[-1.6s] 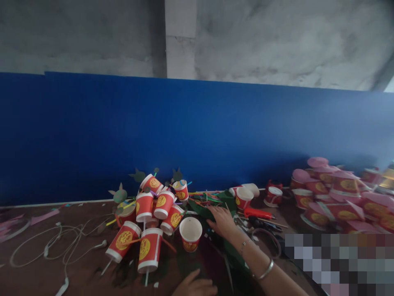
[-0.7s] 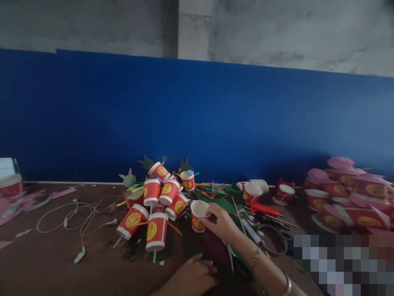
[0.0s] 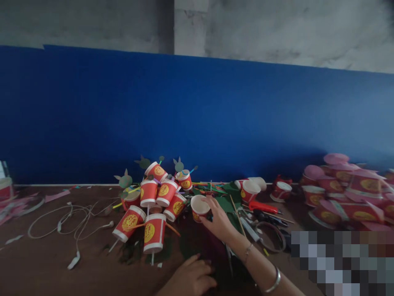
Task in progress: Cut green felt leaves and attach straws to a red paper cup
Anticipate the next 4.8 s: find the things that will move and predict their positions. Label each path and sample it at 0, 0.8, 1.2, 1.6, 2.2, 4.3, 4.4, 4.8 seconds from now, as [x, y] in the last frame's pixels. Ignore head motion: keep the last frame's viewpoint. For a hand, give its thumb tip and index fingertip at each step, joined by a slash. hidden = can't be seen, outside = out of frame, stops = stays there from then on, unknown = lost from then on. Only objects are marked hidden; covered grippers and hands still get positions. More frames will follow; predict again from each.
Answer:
pale translucent straw: hidden hidden [207, 179] [209, 223] [208, 218] hidden [207, 221] [200, 221]
red straw: hidden hidden hidden hidden hidden hidden [211, 222] [203, 224]
right hand: [204, 217]/[200, 202] [202, 181]/[202, 178] [208, 175]/[208, 177] [209, 218]/[207, 220] [206, 187]/[204, 188] [201, 182]/[202, 185] [202, 177]/[201, 179] [221, 179]/[214, 187]

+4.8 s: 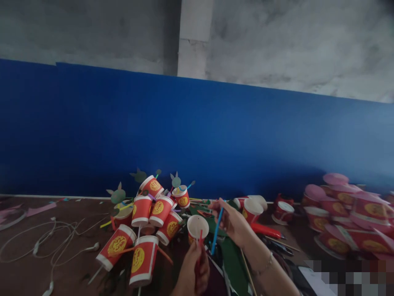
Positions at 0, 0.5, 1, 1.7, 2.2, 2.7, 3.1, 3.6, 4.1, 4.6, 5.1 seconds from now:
red straw: [199, 249] [196, 247] [199, 247] [212, 243] [209, 200] hidden hidden hidden hidden hidden hidden
blue straw: [217, 230] [206, 246] [204, 241] [215, 241] [210, 203] [209, 209] [209, 209] [209, 209] hidden hidden hidden
orange straw: hidden hidden hidden hidden hidden hidden hidden [209, 190] [209, 255] [204, 243] [205, 244]
red straw: hidden hidden hidden hidden hidden hidden hidden [223, 193] [229, 248] hidden hidden
left hand: [201, 242]/[205, 252] [200, 237]/[209, 249] [204, 247]/[206, 255] [207, 249]/[215, 258] [209, 252]/[217, 264] [208, 250]/[217, 264] [208, 249]/[217, 263] [207, 248]/[216, 263] [204, 247]/[211, 254] [204, 249]/[210, 262] [203, 249]/[212, 262]
right hand: [220, 197]/[213, 206] [210, 216]/[204, 231] [204, 227]/[204, 244] [218, 219]/[221, 227] [222, 189]/[221, 189] [219, 189]/[219, 187] [210, 200]/[211, 197] [212, 180]/[213, 184] [203, 232]/[208, 235] [213, 189]/[212, 185] [214, 208]/[209, 207]

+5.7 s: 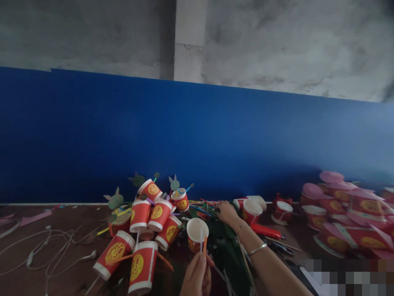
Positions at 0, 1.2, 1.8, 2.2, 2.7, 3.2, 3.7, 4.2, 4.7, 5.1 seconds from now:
pale translucent straw: [201, 243] [201, 245] [201, 244] [201, 244] [200, 244] [204, 252] hidden hidden hidden hidden
orange straw: [205, 247] [205, 248] [205, 249] [205, 248] [204, 249] [208, 261] [208, 251] [210, 261] [214, 265] [215, 259]
blue straw: hidden hidden hidden hidden hidden [203, 277] [202, 253] [207, 261] [210, 265] [210, 262]
pale translucent straw: hidden hidden hidden hidden [214, 219] [210, 237] [206, 245] [204, 253] [208, 259] [219, 200]
left hand: [203, 254]/[211, 267] [204, 254]/[211, 268] [204, 255]/[210, 267] [203, 254]/[210, 267] [204, 254]/[211, 265] [208, 257]/[217, 265] [208, 260]/[211, 263] [213, 267]/[218, 276] [215, 271]/[220, 281] [215, 272]/[222, 281]
right hand: [219, 212]/[215, 212] [212, 189]/[213, 196] [212, 204]/[215, 202] [205, 211]/[208, 213] [212, 199]/[212, 200] [211, 237]/[216, 241] [203, 232]/[202, 240] [205, 253]/[202, 246] [204, 245]/[206, 248] [227, 192]/[227, 192]

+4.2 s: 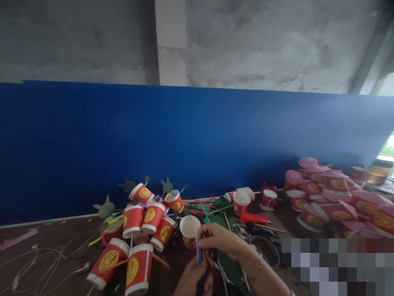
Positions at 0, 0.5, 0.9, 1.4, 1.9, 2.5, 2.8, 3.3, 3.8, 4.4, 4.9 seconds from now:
orange straw: [204, 253] [208, 257] [209, 251] [208, 250] [208, 250] [197, 245] [195, 237] [199, 250] [201, 246] hidden hidden
blue straw: [200, 253] [203, 257] [204, 255] [204, 254] [204, 252] [192, 243] [189, 241] [195, 249] [195, 249] [196, 253] [195, 248]
pale translucent straw: [197, 247] [200, 252] [210, 195] hidden hidden hidden hidden hidden hidden hidden hidden
pale lilac straw: hidden hidden hidden hidden [193, 189] [208, 229] [194, 260] hidden hidden hidden hidden
left hand: [206, 258]/[212, 266] [208, 261]/[215, 271] [209, 263]/[217, 271] [209, 259]/[215, 269] [209, 260]/[217, 269] [197, 246]/[207, 255] [197, 243]/[204, 244] [202, 252]/[210, 259] [202, 252]/[212, 263] [199, 249]/[204, 263] [199, 248]/[205, 261]
right hand: [198, 246]/[196, 240] [196, 239]/[199, 241] [217, 187]/[218, 187] [193, 203]/[194, 199] [196, 195]/[196, 192] [203, 228]/[199, 231] [199, 272]/[192, 276] [192, 238]/[200, 253] [195, 247]/[188, 238] [194, 242]/[193, 240] [194, 244]/[191, 241]

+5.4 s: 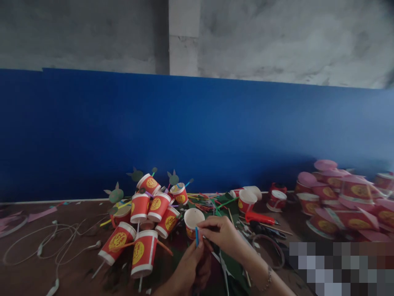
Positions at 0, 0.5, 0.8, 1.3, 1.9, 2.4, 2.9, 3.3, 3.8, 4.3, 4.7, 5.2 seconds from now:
orange straw: [201, 237] hidden hidden hidden [203, 238] [203, 238] [202, 237] [200, 236] [195, 237] [192, 234] [192, 237] [195, 240]
blue straw: [197, 238] [203, 245] [204, 245] [202, 243] [199, 238] [200, 238] [198, 238] [197, 236] [189, 237] [187, 236] [188, 238] [190, 241]
small roll of clear tape: hidden hidden hidden hidden hidden hidden hidden hidden [212, 238] [204, 234] [204, 237] [205, 239]
left hand: [201, 238]/[207, 252] [208, 248]/[212, 265] [210, 244]/[213, 255] [208, 244]/[211, 258] [203, 240]/[207, 253] [204, 241]/[206, 253] [203, 241]/[206, 252] [201, 237]/[204, 250] [206, 241]/[199, 224] [200, 237]/[198, 227] [202, 241]/[202, 235] [206, 244]/[204, 234]
right hand: [199, 230]/[195, 228] [204, 238]/[201, 242] [204, 238]/[201, 242] [203, 239]/[203, 249] [228, 234]/[219, 217] [223, 232]/[214, 228] [220, 228]/[215, 228] [216, 227]/[213, 226] [214, 234]/[208, 238] [212, 238]/[209, 247] [213, 240]/[214, 253] [209, 238]/[209, 250]

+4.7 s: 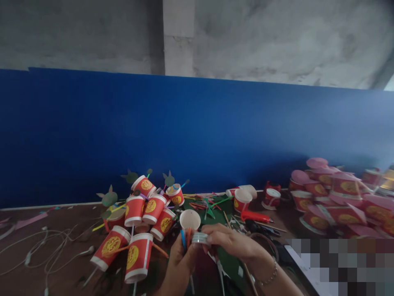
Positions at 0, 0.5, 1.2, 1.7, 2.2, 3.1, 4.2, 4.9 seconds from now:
orange straw: [188, 238] [191, 241] [191, 243] [191, 245] [189, 243] [193, 238] [194, 240] [195, 241]
blue straw: [183, 239] [186, 243] [186, 246] [186, 249] [184, 244] [186, 240] stops
small roll of clear tape: [199, 238] [201, 240] [200, 245] [199, 246] [201, 241] [204, 242] [205, 244] [206, 246]
left hand: [197, 242]/[197, 236] [201, 245]/[200, 234] [199, 247]/[202, 240] [199, 251]/[201, 242] [199, 246]/[196, 236] [200, 241]/[196, 245] [201, 245]/[197, 247] [200, 246]/[199, 249]
right hand: [208, 241]/[209, 254] [204, 239]/[204, 251] [201, 247]/[209, 257] [202, 248]/[212, 254] [205, 247]/[204, 242] [212, 237]/[206, 238] [210, 249]/[207, 244] [207, 255]/[206, 247]

